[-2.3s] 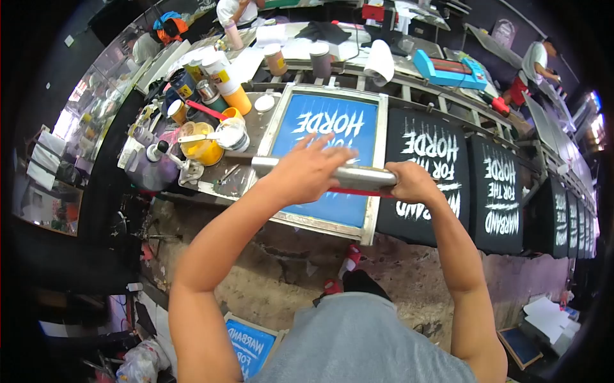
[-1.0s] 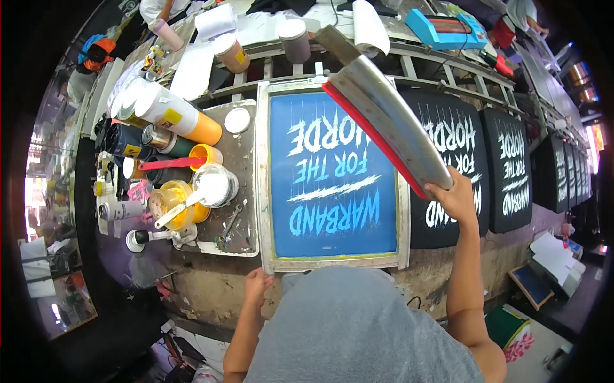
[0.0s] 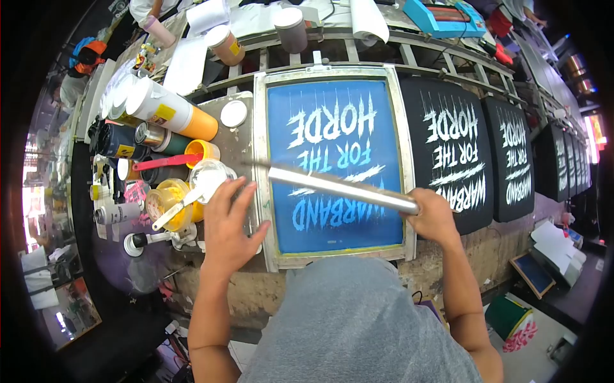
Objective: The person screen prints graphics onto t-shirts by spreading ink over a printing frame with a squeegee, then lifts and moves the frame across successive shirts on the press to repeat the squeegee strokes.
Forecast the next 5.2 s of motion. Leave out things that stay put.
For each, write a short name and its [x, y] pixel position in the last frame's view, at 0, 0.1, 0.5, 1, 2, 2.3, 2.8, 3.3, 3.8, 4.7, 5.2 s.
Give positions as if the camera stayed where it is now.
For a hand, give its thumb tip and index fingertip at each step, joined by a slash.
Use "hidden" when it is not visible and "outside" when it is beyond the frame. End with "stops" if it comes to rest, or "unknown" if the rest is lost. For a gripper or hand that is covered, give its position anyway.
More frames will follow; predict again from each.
metal-handled squeegee with red blade: [341, 189] [338, 207] [335, 186] [331, 94] [327, 81] [326, 85] [332, 119] [336, 175] [339, 232] [327, 85] [326, 78]
left hand: [261, 217]/[254, 184] [275, 219]/[276, 182] [269, 191]/[277, 178] [269, 102]/[277, 94] [272, 88]/[274, 82] [271, 92]/[275, 85] [272, 125]/[278, 118] [275, 181]/[278, 171] [279, 240]/[283, 226] [269, 95]/[275, 86] [272, 87]/[275, 79]
right hand: [405, 210]/[410, 202] [400, 213]/[401, 205] [397, 192]/[391, 178] [390, 95]/[382, 88] [380, 81]/[377, 77] [381, 88]/[376, 80] [389, 119]/[382, 112] [394, 172]/[388, 164] [395, 226]/[389, 218] [381, 88]/[379, 84] [378, 82]/[377, 76]

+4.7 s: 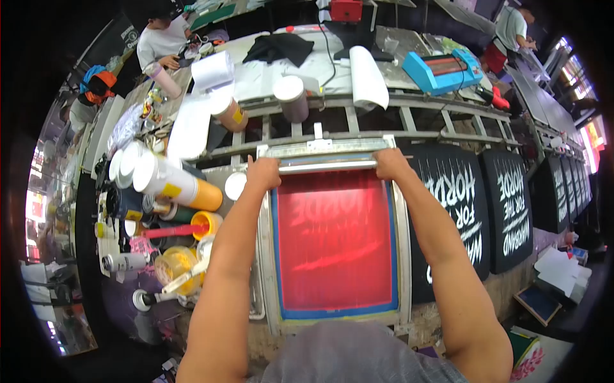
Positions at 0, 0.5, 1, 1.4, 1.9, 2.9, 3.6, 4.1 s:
metal-handled squeegee with red blade: [327, 166] [327, 158] [328, 170] [330, 203] [334, 255] [336, 293] [328, 163] [328, 165]
left hand: [271, 175]/[276, 165] [274, 166]/[277, 156] [272, 179]/[276, 171] [272, 211]/[279, 202] [277, 261]/[281, 251] [277, 302]/[280, 292] [279, 171]/[277, 160] [273, 172]/[276, 163]
right hand: [380, 166]/[378, 161] [377, 160]/[376, 152] [377, 175]/[373, 163] [380, 208]/[377, 192] [386, 257]/[383, 243] [395, 289]/[389, 282] [379, 166]/[375, 158] [379, 166]/[374, 157]

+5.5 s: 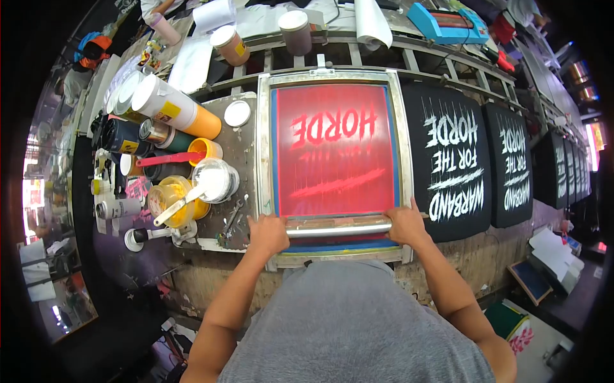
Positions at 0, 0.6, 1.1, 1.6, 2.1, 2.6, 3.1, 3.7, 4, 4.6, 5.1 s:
metal-handled squeegee with red blade: [338, 228] [345, 269] [347, 289] stops
screen printing frame with blue mesh: [335, 166] [335, 166] [336, 163] [334, 162] [336, 162] [336, 163] [360, 157] [464, 236] [464, 207] [450, 167] [444, 162]
left hand: [279, 232]/[282, 223] [290, 229]/[283, 200] [270, 245]/[259, 236] [270, 245]/[259, 236] [271, 246]/[259, 236] [269, 246]/[260, 237] [274, 240]/[279, 239] [393, 249]/[389, 238] [401, 234]/[397, 228] [404, 228]/[398, 225] [399, 229]/[394, 226]
right hand: [387, 230]/[387, 215] [385, 221]/[389, 200] [408, 232]/[410, 235] [410, 231]/[409, 233] [411, 230]/[409, 234] [412, 231]/[411, 232] [435, 238]/[425, 235] [460, 320]/[453, 310] [481, 291]/[472, 283] [500, 234]/[490, 231] [499, 225]/[491, 222]

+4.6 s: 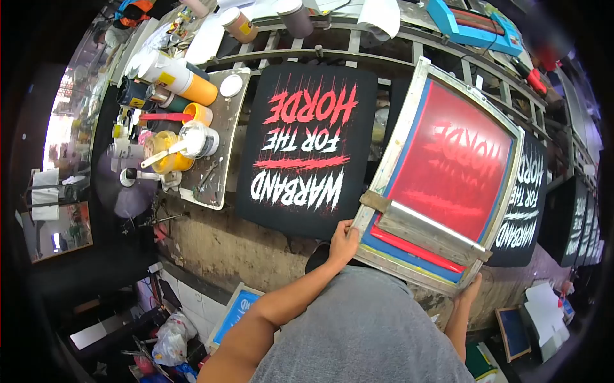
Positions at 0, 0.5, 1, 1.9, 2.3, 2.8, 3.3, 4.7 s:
screen printing frame with blue mesh: [444, 179] [438, 172] [433, 169] [447, 262] [445, 270] [458, 188] [441, 183] [427, 168]
left hand: [354, 226]/[352, 221] [349, 225]/[348, 221] [345, 229]/[342, 225] [347, 224]/[357, 207] [347, 228]/[357, 213] [366, 227]/[366, 219] [361, 252]/[358, 242] [368, 234]/[356, 220]
right hand: [479, 271]/[470, 264] [482, 261]/[473, 254] [481, 257]/[473, 251] [402, 344]/[400, 332] [396, 351]/[394, 338] [480, 289]/[471, 280] [491, 270]/[483, 263] [486, 247]/[482, 249]

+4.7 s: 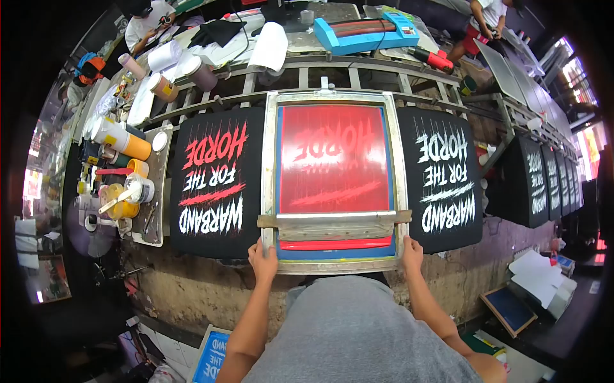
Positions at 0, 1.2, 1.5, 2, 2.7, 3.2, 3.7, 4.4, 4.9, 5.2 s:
metal-handled squeegee with red blade: [335, 229] [331, 161] [329, 103] [329, 102] [334, 160] [336, 232] [333, 149] [332, 126] [335, 195] [336, 239]
left hand: [270, 246]/[259, 236] [278, 166]/[283, 155] [281, 109]/[286, 99] [282, 108]/[284, 103] [281, 165]/[286, 157] [282, 238]/[284, 230] [278, 152]/[281, 146] [282, 128]/[285, 125] [279, 200]/[284, 193] [281, 242]/[283, 234]
right hand: [406, 234]/[406, 238] [380, 169]/[379, 157] [372, 111]/[373, 101] [373, 106]/[372, 101] [380, 170]/[379, 158] [384, 237]/[381, 222] [383, 152]/[380, 148] [377, 136]/[375, 124] [382, 204]/[381, 191] [384, 242]/[382, 230]

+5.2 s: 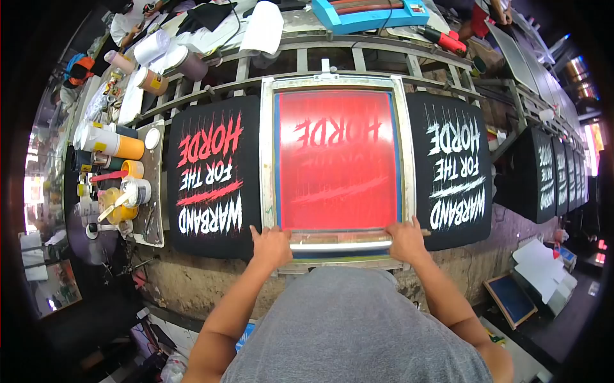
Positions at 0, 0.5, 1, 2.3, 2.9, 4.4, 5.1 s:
metal-handled squeegee with red blade: [341, 242] [337, 143] [334, 95] [340, 199] [341, 254] [340, 228] [340, 228]
left hand: [282, 245]/[285, 237] [275, 148]/[280, 139] [280, 98]/[283, 91] [280, 204]/[283, 195] [284, 256]/[283, 246] [273, 254]/[263, 243] [272, 254]/[264, 244]
right hand: [391, 243]/[389, 230] [393, 144]/[389, 138] [387, 99]/[383, 92] [390, 205]/[389, 190] [390, 258]/[390, 242] [417, 238]/[413, 243] [417, 239]/[413, 242]

